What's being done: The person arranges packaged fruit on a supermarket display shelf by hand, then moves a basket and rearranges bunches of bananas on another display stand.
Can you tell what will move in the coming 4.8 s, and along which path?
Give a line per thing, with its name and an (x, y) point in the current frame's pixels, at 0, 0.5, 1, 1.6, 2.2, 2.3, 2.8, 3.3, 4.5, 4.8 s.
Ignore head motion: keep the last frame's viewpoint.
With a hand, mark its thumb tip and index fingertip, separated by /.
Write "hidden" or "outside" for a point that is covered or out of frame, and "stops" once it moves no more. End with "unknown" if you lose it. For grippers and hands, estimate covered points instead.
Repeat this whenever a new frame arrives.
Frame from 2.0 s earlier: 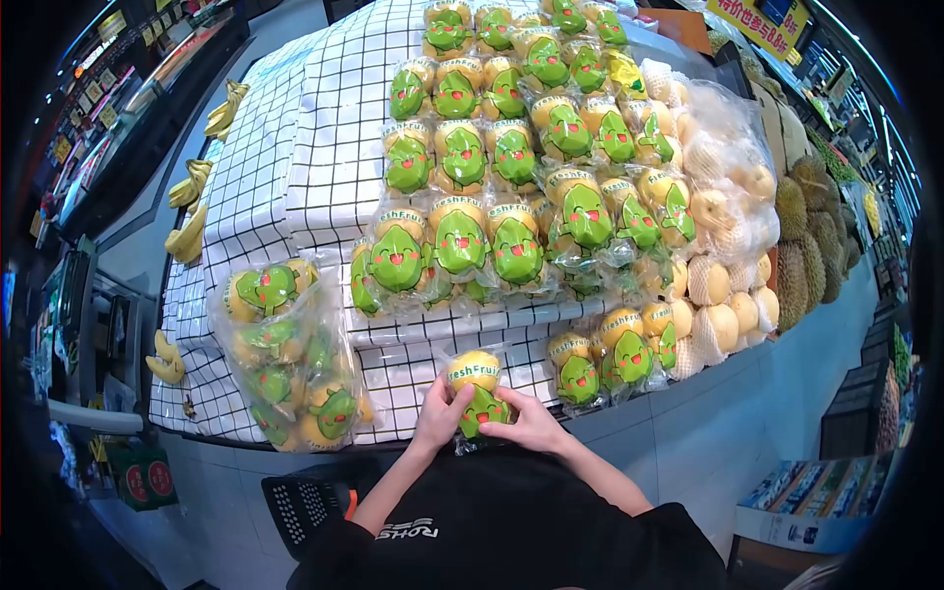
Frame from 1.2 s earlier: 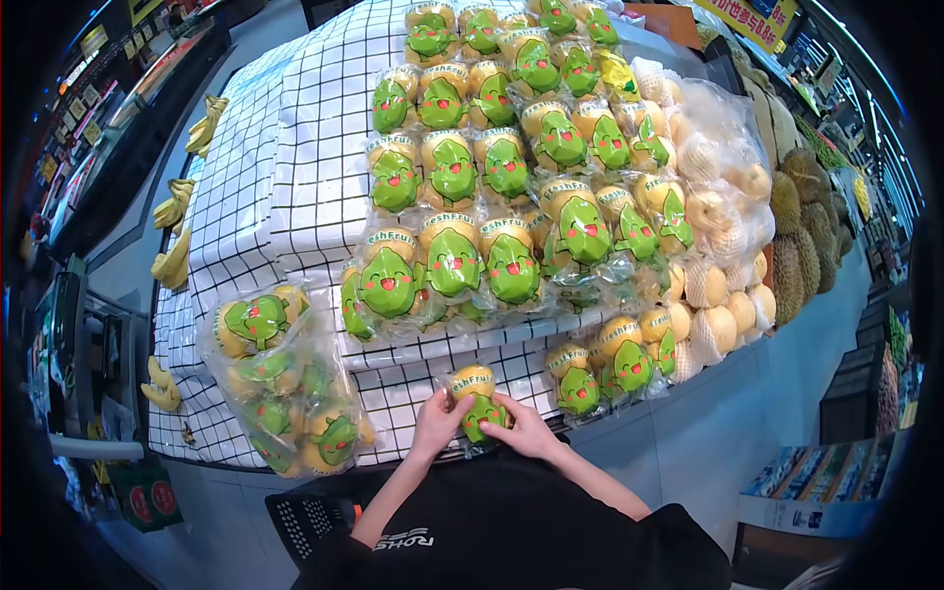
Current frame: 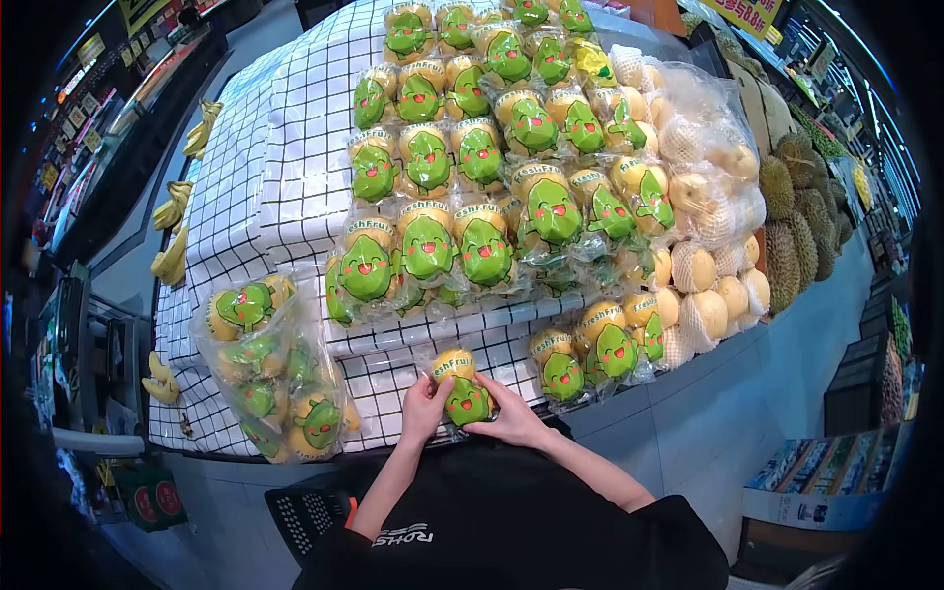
bag of yellow pears with green cartoon print: (460, 388) (461, 387) (462, 388) (462, 387) (461, 386) (462, 387) (458, 391) (468, 146) (467, 120) (467, 120)
left hand: (451, 381)/(450, 373) (450, 379)/(448, 372) (451, 378)/(449, 372) (454, 380)/(449, 374) (454, 377)/(450, 370) (454, 379)/(450, 372) (452, 401)/(444, 375) (452, 142)/(420, 125) (458, 124)/(451, 104) (450, 129)/(434, 119)
right hand: (468, 429)/(476, 372) (467, 427)/(474, 378) (466, 427)/(475, 377) (465, 428)/(476, 379) (466, 426)/(477, 373) (466, 427)/(478, 374) (469, 447)/(478, 387) (464, 195)/(487, 143) (465, 150)/(465, 104) (474, 163)/(472, 131)

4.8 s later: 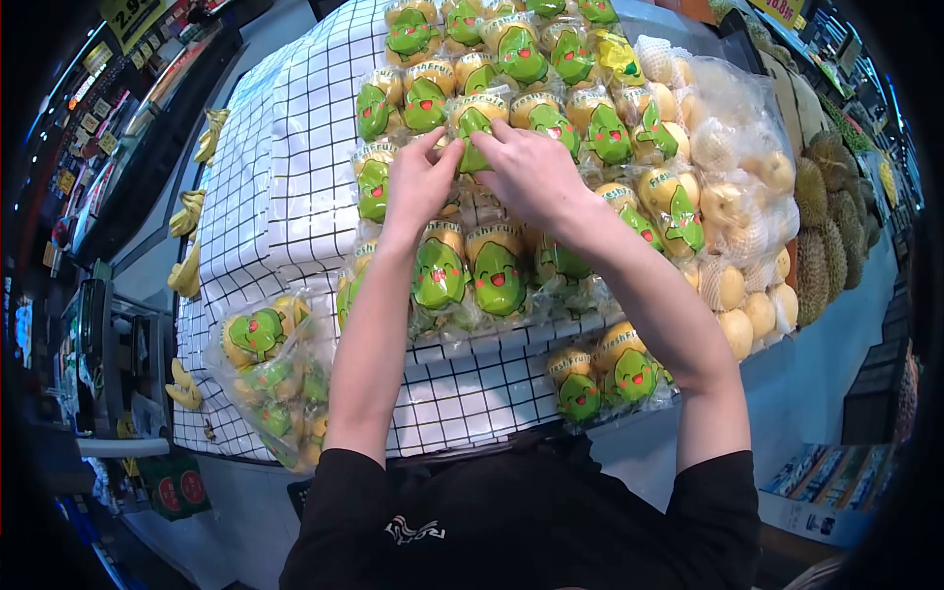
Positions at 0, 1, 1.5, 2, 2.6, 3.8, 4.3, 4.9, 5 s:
bag of yellow pears with green cartoon print: (476, 133) (481, 128) (483, 126) (475, 136) (470, 143) (462, 71) outside outside outside
left hand: (458, 143)/(441, 129) (474, 139)/(472, 145) (478, 131)/(477, 138) (464, 142)/(454, 134) (468, 148)/(449, 137) (455, 75)/(444, 77) outside outside outside
right hand: (486, 183)/(482, 146) (484, 164)/(499, 123) (482, 170)/(503, 147) (473, 177)/(484, 132) (472, 192)/(477, 118) (465, 106)/(473, 74) (474, 18)/outside outside (498, 1)/outside

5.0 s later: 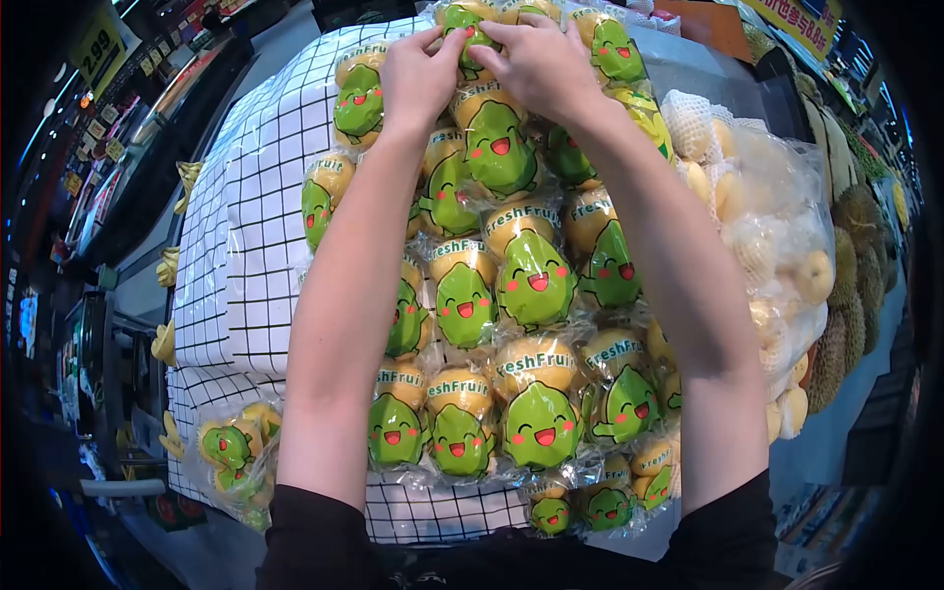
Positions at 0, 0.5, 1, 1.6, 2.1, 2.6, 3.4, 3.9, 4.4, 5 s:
bag of yellow pears with green cartoon print: (327, 304) (327, 304) (327, 303) (290, 368) (382, 522) (392, 551) (403, 545) (415, 538) (411, 541) (403, 541)
left hand: (466, 32)/(455, 31) (359, 95)/(352, 84) (344, 324)/(308, 301) (262, 377)/(282, 356) (382, 557)/(336, 515) (374, 566)/(367, 525) (380, 549)/(376, 516) (417, 564)/(392, 520) (407, 559)/(389, 528) (381, 551)/(383, 526)
right hand: (474, 53)/(485, 26) (463, 116)/(473, 89) (364, 524)/(349, 489) (392, 536)/(389, 500) (395, 569)/(416, 508) (412, 584)/(419, 531) (419, 578)/(428, 531) (430, 574)/(438, 529) (424, 581)/(432, 535) (422, 584)/(425, 543)

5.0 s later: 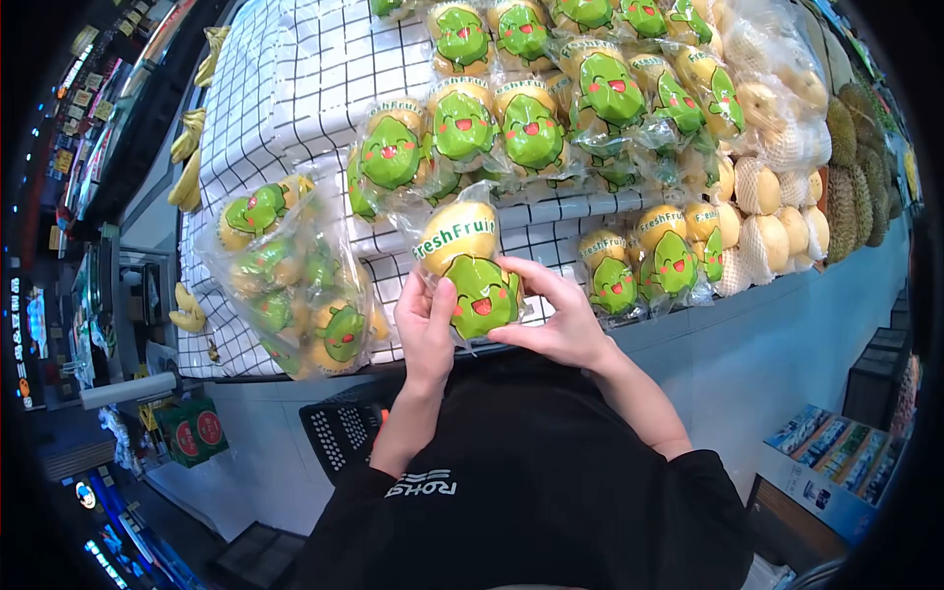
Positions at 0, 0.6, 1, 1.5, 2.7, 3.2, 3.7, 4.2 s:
bag of yellow pears with green cartoon print: (469, 268) (464, 262) (492, 222) (540, 80) (539, 68) stops
bag of yellow pears with green cartoon print: (388, 4) (388, 4) (388, 4) (388, 4) (388, 4) (388, 4) outside outside
left hand: (443, 281)/(443, 254) (447, 285)/(443, 246) (489, 230)/(455, 181) (524, 79)/(485, 54) (521, 74)/(500, 53) outside/(348, 7) outside outside
right hand: (493, 338)/(498, 259) (497, 333)/(498, 265) (509, 292)/(524, 219) (549, 145)/(578, 84) (540, 136)/(551, 81) (513, 149)/(515, 91) (522, 140)/(529, 87) (519, 9)/outside

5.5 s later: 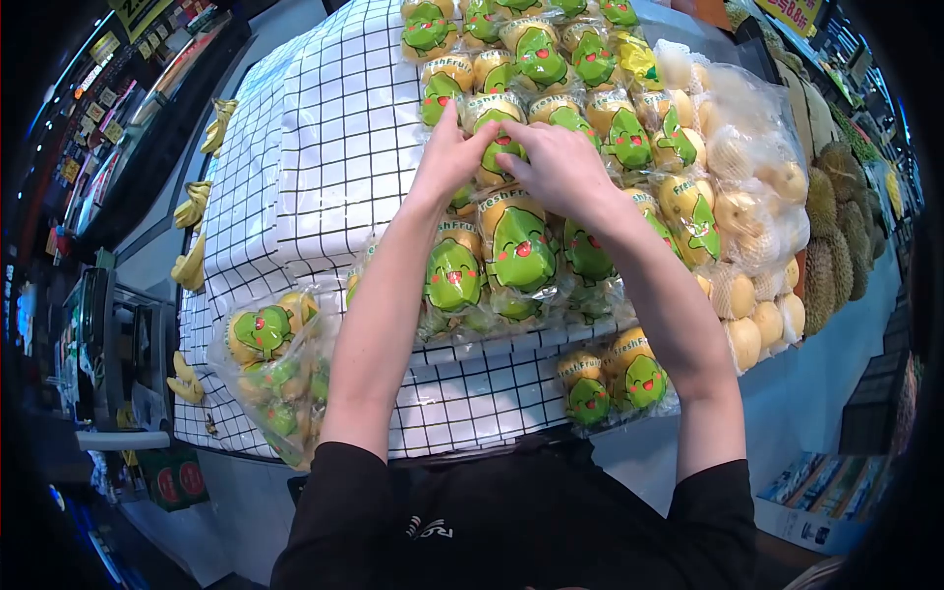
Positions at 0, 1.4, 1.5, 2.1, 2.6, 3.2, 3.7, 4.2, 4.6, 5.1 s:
left hand: (495, 123)/(465, 103) (486, 128)/(457, 108) (486, 130)/(456, 109) (499, 135)/(455, 109) (497, 131)/(456, 103) (413, 74)/(396, 70) (421, 52)/(411, 38) (373, 121)/(366, 110) (391, 316)/(358, 293) (353, 306)/(360, 303)
right hand: (500, 158)/(511, 137) (491, 173)/(502, 139) (490, 176)/(501, 139) (545, 155)/(567, 124) (535, 152)/(557, 106) (514, 108)/(525, 84) (443, 79)/(454, 56) (425, 134)/(431, 112) (395, 344)/(383, 314) (390, 366)/(414, 306)

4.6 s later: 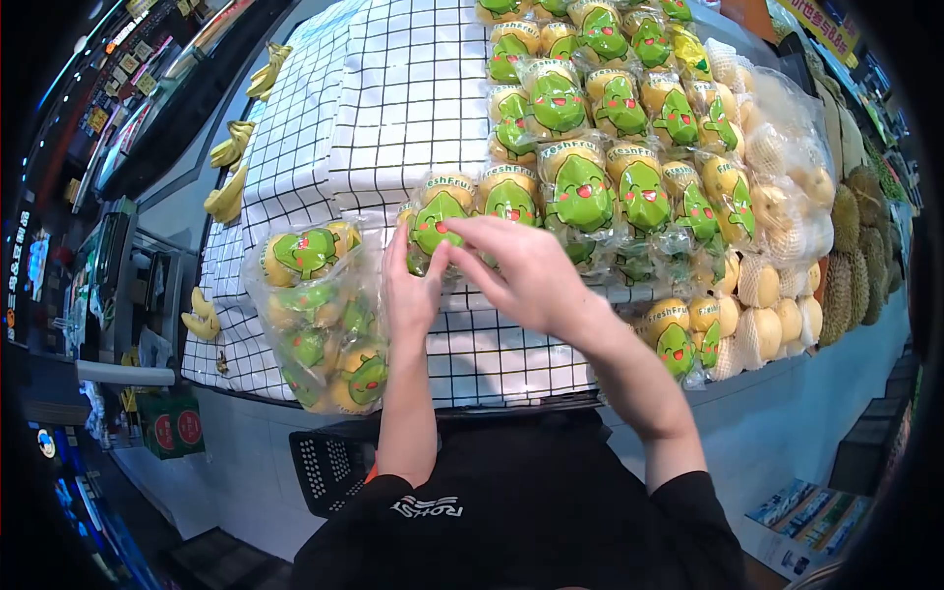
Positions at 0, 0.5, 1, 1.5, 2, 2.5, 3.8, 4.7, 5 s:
bag of yellow pears with green cartoon print: (441, 215) (439, 220) (424, 226) (431, 253) (438, 248) (504, 81) (557, 35) (557, 35) hidden
bag of yellow pears with green cartoon print: (411, 243) (411, 243) hidden hidden hidden hidden (428, 216) (428, 295) (445, 345)
left hand: (444, 247)/(411, 224) (404, 235)/(410, 236) (401, 242)/(397, 225) (400, 281)/(396, 264) (408, 256)/(406, 242) (490, 91)/(476, 69) (449, 189)/(435, 170) (437, 324)/(400, 286) (419, 366)/(418, 319)
right hand: (461, 256)/(452, 225) (437, 295)/(470, 237) (430, 278)/(446, 239) (434, 287)/(454, 246) (437, 299)/(459, 233) (517, 129)/(520, 76) (543, 111)/(548, 71) (449, 351)/(465, 288) (466, 390)/(475, 323)

